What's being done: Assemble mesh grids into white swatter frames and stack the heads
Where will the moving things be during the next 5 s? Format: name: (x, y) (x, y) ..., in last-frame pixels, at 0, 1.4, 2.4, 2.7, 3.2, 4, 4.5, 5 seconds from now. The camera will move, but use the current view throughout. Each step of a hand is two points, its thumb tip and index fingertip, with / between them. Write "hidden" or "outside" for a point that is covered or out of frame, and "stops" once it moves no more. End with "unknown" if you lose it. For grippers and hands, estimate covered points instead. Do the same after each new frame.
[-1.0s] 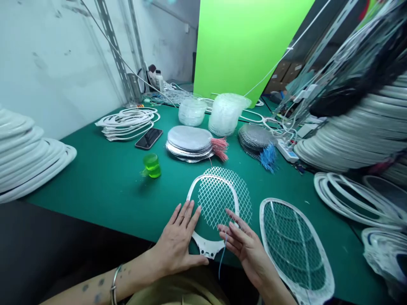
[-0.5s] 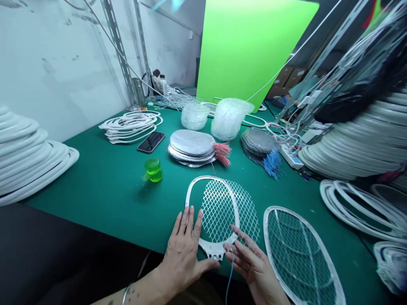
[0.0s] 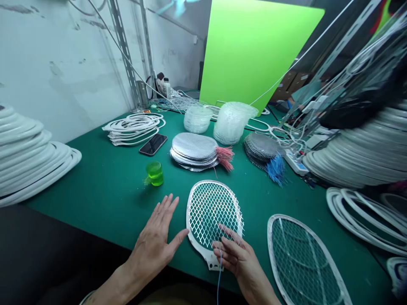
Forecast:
left hand: (185, 227)/(178, 197) (209, 217)/(208, 198) (217, 288)/(227, 286) (214, 289)/(227, 285) (212, 285)/(222, 285) (207, 286)/(216, 283) (211, 287)/(220, 285) (207, 285)/(217, 282)
right hand: (221, 232)/(221, 227) (214, 239)/(208, 213) (214, 244)/(206, 213) (216, 247)/(206, 213) unknown

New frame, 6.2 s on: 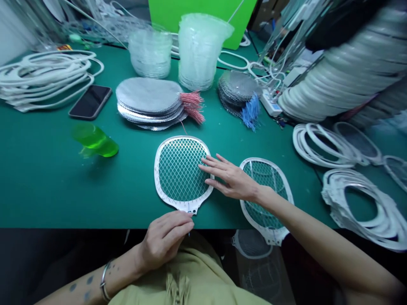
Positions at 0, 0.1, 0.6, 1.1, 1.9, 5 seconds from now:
left hand: (185, 231)/(194, 226) (184, 231)/(194, 227) (182, 236)/(191, 231) (182, 234)/(191, 230) (186, 237)/(194, 235) (171, 132)/(175, 133)
right hand: (206, 183)/(194, 165) (204, 186)/(192, 170) (190, 202)/(178, 178) (186, 207)/(178, 176) (186, 209)/(177, 175) (206, 190)/(207, 197)

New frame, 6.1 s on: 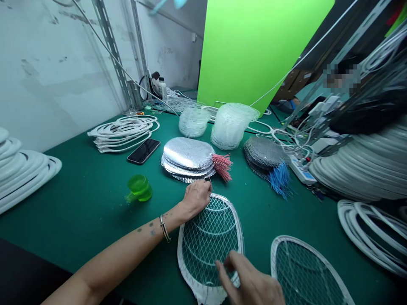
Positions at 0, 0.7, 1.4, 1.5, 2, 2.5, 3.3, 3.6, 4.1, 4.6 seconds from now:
left hand: (208, 191)/(209, 193) (205, 192)/(210, 195) (192, 294)/(204, 292) (190, 294)/(204, 290) (191, 293)/(203, 291) (194, 296)/(199, 293) (190, 195)/(200, 188) (193, 157)/(191, 149) (192, 159)/(189, 151) (189, 151)/(193, 142)
right hand: (222, 251)/(228, 262) (216, 194)/(223, 198) outside/(213, 299) outside/(210, 293) outside outside (212, 223)/(218, 229) (213, 153)/(216, 153) (211, 155)/(214, 151) (212, 136)/(216, 144)

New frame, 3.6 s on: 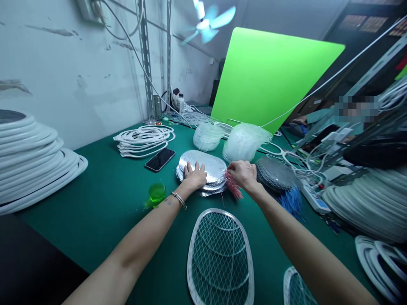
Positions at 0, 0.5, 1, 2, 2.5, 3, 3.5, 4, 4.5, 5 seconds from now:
silver mesh with red lead: (203, 164) (202, 163) (205, 159) (224, 263) (224, 262) (223, 257) stops
left hand: (208, 171)/(205, 163) (206, 173)/(203, 164) (207, 166)/(210, 157) (190, 253)/(214, 253) (238, 253)/(236, 227) (239, 251)/(235, 227) (233, 250)/(233, 226) (219, 258)/(226, 244) outside outside
right hand: (228, 169)/(229, 170) (224, 171)/(228, 168) (229, 155)/(232, 162) (224, 293)/(223, 285) (222, 291)/(222, 288) (229, 304)/outside (226, 304)/(231, 260) outside/(213, 253) outside/(212, 254) unknown

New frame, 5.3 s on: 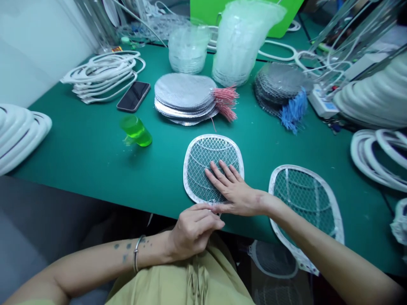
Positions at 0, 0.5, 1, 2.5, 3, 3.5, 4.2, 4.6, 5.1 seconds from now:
white swatter frame with fitted mesh: (306, 212) (306, 212) (306, 212) (306, 212) (280, 202) (238, 186) (216, 174) stops
left hand: (216, 224)/(223, 231) (212, 228)/(221, 233) (217, 252)/(218, 250) (215, 175)/(218, 149) (223, 175)/(227, 150) (196, 166)/(200, 158) (187, 158)/(188, 158) (188, 158)/(187, 160) (188, 159)/(184, 165)

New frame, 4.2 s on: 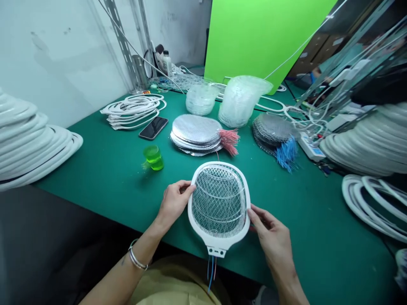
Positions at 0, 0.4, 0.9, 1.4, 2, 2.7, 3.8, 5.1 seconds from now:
left hand: (195, 186)/(194, 185) (194, 186)/(193, 187) (194, 186)/(190, 192) (191, 187)/(188, 193) (190, 194)/(188, 199) stops
right hand: (248, 209)/(248, 206) (246, 210)/(247, 210) (246, 210)/(245, 215) (246, 212)/(247, 217) (246, 212)/(247, 218) (245, 211)/(245, 211) (246, 209)/(244, 209) (239, 209)/(243, 192)

